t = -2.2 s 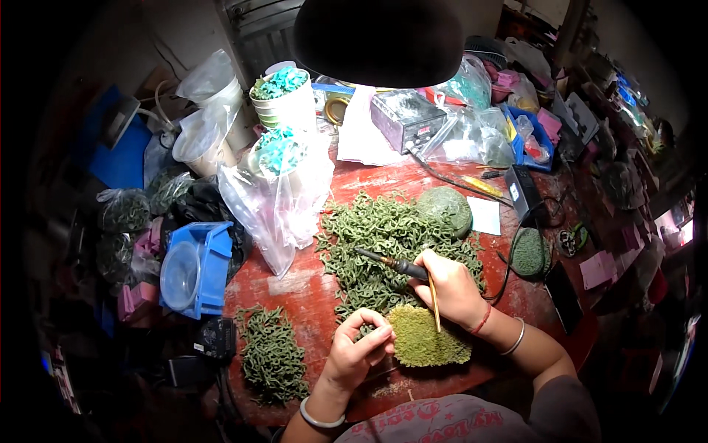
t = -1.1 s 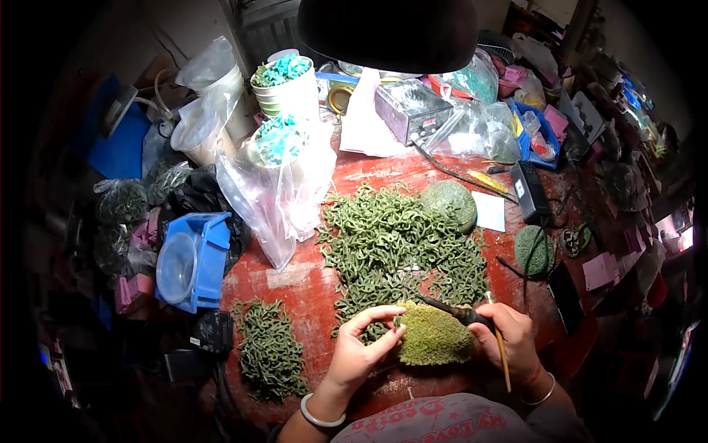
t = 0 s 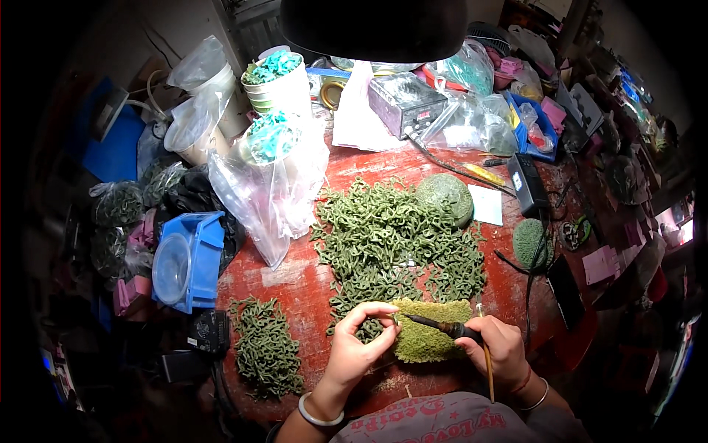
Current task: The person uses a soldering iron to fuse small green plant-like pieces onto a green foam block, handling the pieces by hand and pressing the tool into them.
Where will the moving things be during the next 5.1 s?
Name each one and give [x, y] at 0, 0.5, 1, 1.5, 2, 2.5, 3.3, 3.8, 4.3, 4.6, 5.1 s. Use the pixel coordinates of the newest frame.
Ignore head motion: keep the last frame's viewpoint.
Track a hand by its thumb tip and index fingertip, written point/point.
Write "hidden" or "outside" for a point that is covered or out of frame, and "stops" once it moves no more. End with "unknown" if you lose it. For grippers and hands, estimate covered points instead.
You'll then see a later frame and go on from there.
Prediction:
black soldering iron: [455, 330] [470, 318] [423, 270] [404, 273] [419, 274] [432, 306] [458, 331] [444, 288] [409, 271] [419, 290] [457, 313]
thin wooden-handled craft knife: [487, 354] [502, 346] [458, 299] [439, 296] [458, 302] [472, 329] [489, 356] [475, 318] [441, 295] [460, 318] [494, 348]
small green branched piece: hidden hidden hidden hidden hidden hidden hidden hidden hidden [404, 313] [392, 322]
left hand: [398, 329]/[394, 312] [399, 328]/[395, 310] [370, 326]/[369, 322] [378, 321]/[373, 320] [377, 316]/[375, 313] [397, 330]/[389, 322] [396, 328]/[396, 309] [396, 329]/[392, 304] [390, 333]/[385, 330] [393, 330]/[388, 308] [394, 329]/[393, 318]
right hand: [456, 342]/[469, 330] [467, 332]/[479, 322] [433, 285]/[436, 273] [422, 286]/[418, 272] [429, 294]/[430, 277] [434, 323]/[439, 304] [457, 343]/[469, 331] [449, 301]/[454, 292] [428, 292]/[428, 273] [420, 316]/[428, 297] [454, 332]/[466, 315]

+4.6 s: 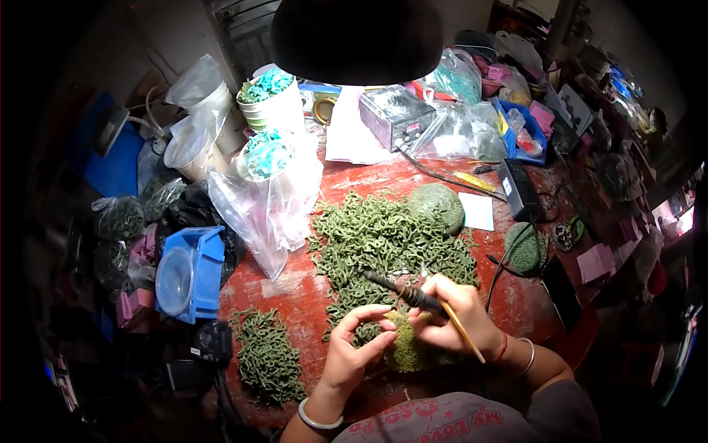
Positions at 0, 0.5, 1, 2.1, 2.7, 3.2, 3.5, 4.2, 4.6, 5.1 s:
black soldering iron: [414, 296] [451, 317] [449, 335] [461, 330] [411, 285] [408, 285] [407, 287] [407, 292] [397, 313] [463, 321]
thin wooden-handled craft knife: [455, 321] [489, 349] [482, 359] [491, 356] [449, 307] [444, 306] [441, 309] [447, 320] [440, 337] [500, 349]
small green branched piece: [400, 319] [389, 328] [392, 328] [394, 329] [389, 324] [389, 322] hidden hidden hidden hidden
right hand: [416, 321]/[422, 303] [449, 336]/[460, 319] [450, 347]/[462, 334] [462, 342]/[473, 330] [427, 302]/[425, 287] [423, 305]/[424, 287] [422, 308]/[422, 286] [414, 321]/[417, 299] [408, 340]/[409, 318] [464, 332]/[472, 320]

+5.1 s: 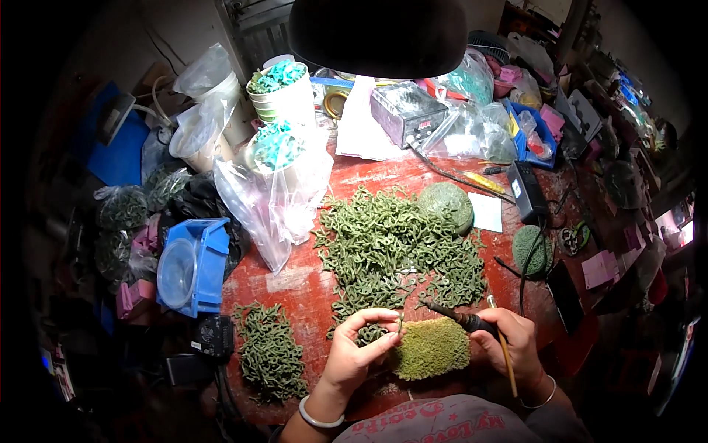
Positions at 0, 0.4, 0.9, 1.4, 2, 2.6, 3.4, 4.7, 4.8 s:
black soldering iron: [469, 322] [472, 334] [459, 333] [454, 333] [479, 316] [426, 237] [424, 260] [469, 332] [458, 332]
thin wooden-handled craft knife: [504, 351] [510, 357] [490, 358] [485, 359] [507, 346] [446, 271] [455, 295] [499, 359] [487, 360]
left hand: [395, 337]/[392, 316] [394, 335]/[391, 311] [390, 331]/[387, 304] [389, 332]/[387, 307] [388, 333]/[386, 309] [389, 337]/[383, 329] [387, 331]/[387, 324] [390, 329]/[386, 304] [388, 328]/[385, 305]
right hand: [469, 333]/[478, 321] [475, 346]/[488, 335] [457, 345]/[471, 333] [452, 345]/[468, 334] [470, 329]/[484, 320] [434, 254]/[437, 238] [433, 281]/[439, 266] [465, 344]/[480, 331] [456, 344]/[470, 332]

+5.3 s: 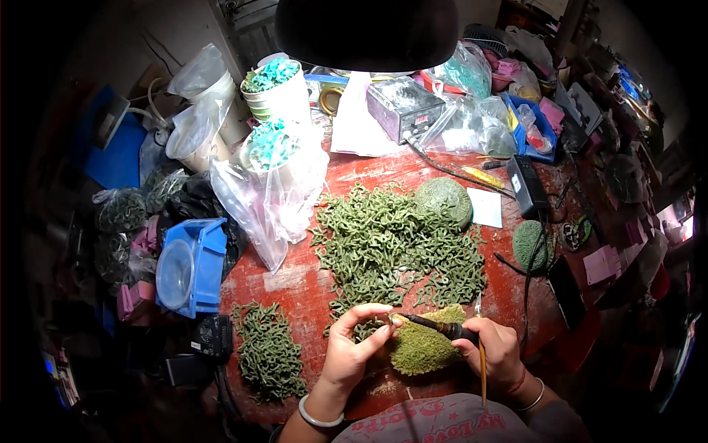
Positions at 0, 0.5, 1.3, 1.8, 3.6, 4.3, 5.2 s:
black soldering iron: [452, 331] [454, 331] [436, 271] [430, 299] [411, 310] [409, 296] [456, 332]
thin wooden-handled craft knife: [482, 358] [484, 358] [462, 298] [470, 325] [456, 334] [453, 322] [487, 358]
small green branched piece: hidden hidden hidden hidden [375, 333] [393, 341] [388, 318]
left hand: [390, 328]/[388, 307] [391, 329]/[388, 308] [388, 327]/[383, 299] [390, 328]/[386, 299] [364, 322]/[371, 324] [390, 339]/[385, 330] [389, 329]/[385, 313]
right hand: [451, 342]/[466, 330] [454, 341]/[469, 330] [446, 290]/[450, 272] [435, 320]/[440, 303] [418, 336]/[418, 314] [408, 327]/[408, 311] [457, 345]/[468, 334]

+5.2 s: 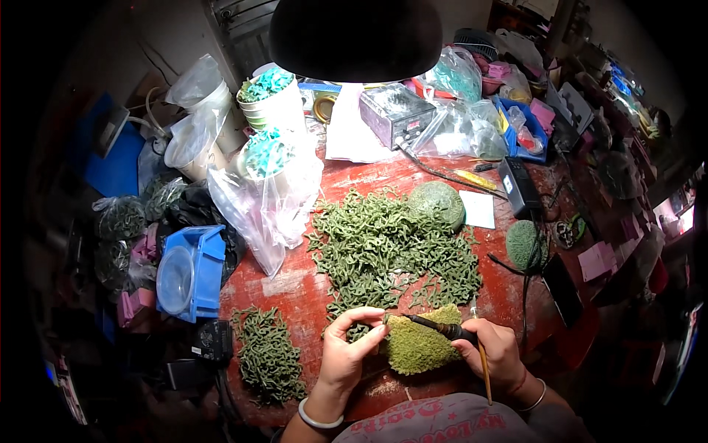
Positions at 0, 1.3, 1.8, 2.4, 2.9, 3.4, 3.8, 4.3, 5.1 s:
black soldering iron: [451, 331] [456, 310] [452, 272] [414, 261] [420, 260] [471, 329] [466, 325] [455, 329] [453, 332]
thin wooden-handled craft knife: [482, 356] [488, 340] [481, 302] [434, 289] [442, 296] [497, 352] [495, 352] [485, 356] [485, 359]
small green branched piece: hidden hidden hidden hidden hidden [371, 317] [386, 318] [391, 318] [391, 321]
left hand: [385, 330]/[380, 314] [266, 346]/[257, 342] [378, 310]/[362, 280] [365, 291]/[350, 269] [366, 305]/[363, 297] [376, 322]/[361, 305] [386, 325]/[384, 314] [390, 330]/[389, 309] [390, 330]/[389, 312]
right hand: [452, 344]/[463, 333] [456, 326]/[466, 316] [451, 289]/[461, 279] [421, 276]/[423, 260] [426, 281]/[428, 263] [473, 341]/[483, 329] [465, 339]/[477, 327] [454, 341]/[464, 327] [453, 343]/[463, 330]

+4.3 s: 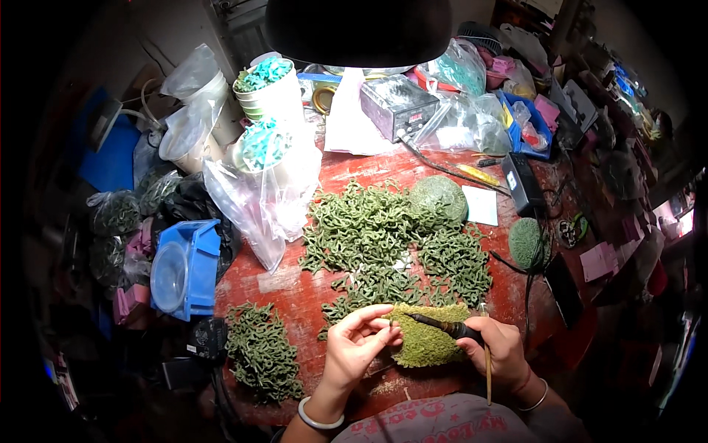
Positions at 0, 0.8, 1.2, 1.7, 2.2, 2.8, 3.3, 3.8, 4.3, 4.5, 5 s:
black soldering iron: [457, 330] [455, 332] [470, 303] [405, 260] [391, 306] [425, 303] [470, 321] [450, 321] [440, 287] [421, 272] [401, 277]
thin wooden-handled craft knife: [487, 358] [487, 360] [499, 333] [431, 294] [431, 329] [465, 327] [506, 346] [483, 348] [467, 318] [449, 301] [436, 303]
small green branched piece: hidden hidden hidden hidden hidden [393, 323] [383, 316] [382, 316] [378, 315] [372, 312] hidden
left hand: [389, 329]/[389, 308] [390, 330]/[389, 311] [392, 329]/[385, 309] [378, 329]/[369, 330] [379, 319]/[374, 312] [393, 333]/[383, 318] [388, 329]/[383, 303] [389, 328]/[381, 307] [387, 328]/[377, 307] [383, 321]/[375, 300] [370, 321]/[362, 323]
right hand: [455, 342]/[466, 327] [454, 344]/[465, 331] [464, 321]/[476, 310] [408, 287]/[417, 260] [408, 318]/[405, 302] [430, 326]/[432, 296] [474, 334]/[483, 322] [450, 334]/[461, 321] [439, 307]/[449, 292] [429, 292]/[435, 275] [421, 292]/[417, 276]

